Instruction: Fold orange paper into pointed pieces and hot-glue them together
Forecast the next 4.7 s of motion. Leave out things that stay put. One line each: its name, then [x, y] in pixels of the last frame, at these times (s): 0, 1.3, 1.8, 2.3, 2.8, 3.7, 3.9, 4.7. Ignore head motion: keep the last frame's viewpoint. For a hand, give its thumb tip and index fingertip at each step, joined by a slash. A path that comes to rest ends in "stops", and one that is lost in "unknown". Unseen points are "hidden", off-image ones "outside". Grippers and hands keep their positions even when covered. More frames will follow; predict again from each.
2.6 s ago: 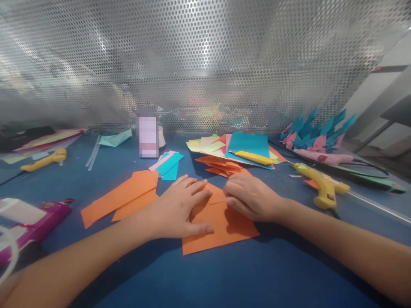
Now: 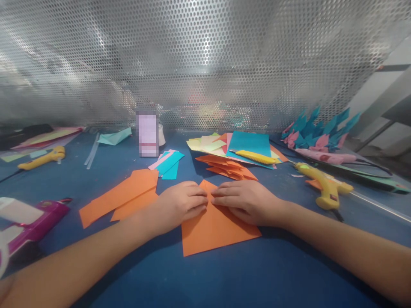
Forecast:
orange paper sheet: [216, 218] [216, 218] [215, 218] [216, 218] [216, 218] [215, 226] stops
left hand: [208, 204]/[209, 205] [205, 197]/[209, 201] [201, 199]/[206, 188] [200, 197]/[202, 198] [194, 201]/[180, 213] [204, 199]/[210, 200] [204, 199]/[211, 200] [203, 198]/[211, 193]
right hand: [226, 203]/[211, 204] [225, 206]/[210, 205] [226, 205]/[210, 205] [226, 206]/[210, 206] [224, 206]/[210, 205] [224, 188]/[216, 176] [226, 186]/[217, 177] [225, 192]/[217, 196]

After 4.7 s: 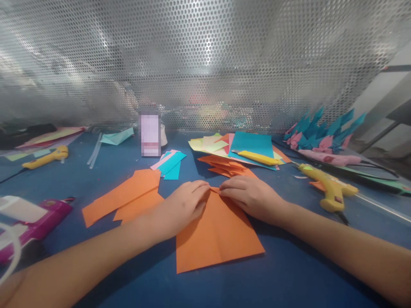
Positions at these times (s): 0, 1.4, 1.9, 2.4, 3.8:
right hand: [228, 193]/[219, 196] [227, 195]/[220, 198] [232, 198]/[221, 201] [233, 199]/[229, 206] [224, 195]/[213, 191]

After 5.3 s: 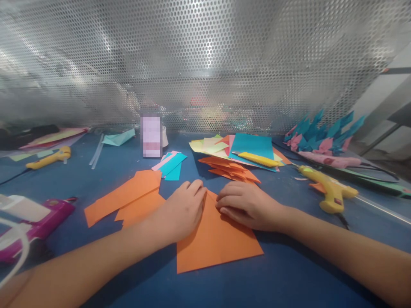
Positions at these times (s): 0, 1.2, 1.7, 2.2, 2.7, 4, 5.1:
left hand: [204, 201]/[210, 198] [200, 200]/[203, 185] [191, 192]/[194, 184] [188, 194]/[189, 186] [186, 195]/[188, 196] [185, 195]/[188, 196] [192, 201]/[194, 209]
right hand: [222, 209]/[218, 211] [223, 206]/[221, 212] [224, 209]/[218, 213] [218, 204]/[210, 197] [218, 204]/[211, 203] [219, 203]/[205, 192] [219, 202]/[204, 189]

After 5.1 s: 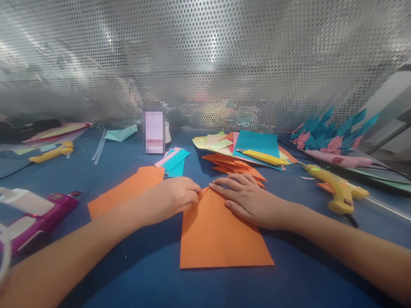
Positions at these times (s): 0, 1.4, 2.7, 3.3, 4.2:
left hand: [198, 199]/[199, 207] [195, 199]/[191, 210] [195, 201]/[191, 209] [191, 199]/[188, 210] unknown

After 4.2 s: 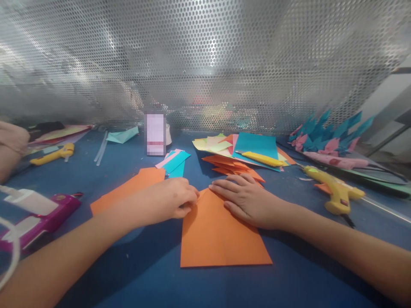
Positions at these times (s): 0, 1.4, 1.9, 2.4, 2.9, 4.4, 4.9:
orange paper sheet: [220, 227] [221, 227] [221, 227] [221, 227] [224, 222] [205, 195] [204, 196]
right hand: [225, 202]/[210, 188] [225, 201]/[211, 182] [226, 201]/[213, 186] [228, 202]/[226, 202] [230, 195]/[224, 195] [232, 206]/[221, 208] [238, 194]/[232, 204]

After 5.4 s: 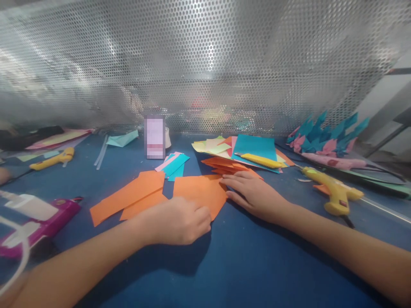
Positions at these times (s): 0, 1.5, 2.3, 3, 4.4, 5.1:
orange paper sheet: [200, 198] [208, 211] [208, 210] [207, 214] stops
left hand: [209, 227]/[203, 225] [224, 236]/[220, 227] [223, 235]/[220, 223] [222, 233]/[210, 202] [222, 232]/[207, 190] [221, 233]/[206, 191]
right hand: [227, 193]/[219, 184] [228, 191]/[218, 172] [226, 191]/[221, 170] [224, 199]/[215, 197] [221, 215]/[208, 207] [220, 215]/[208, 207]

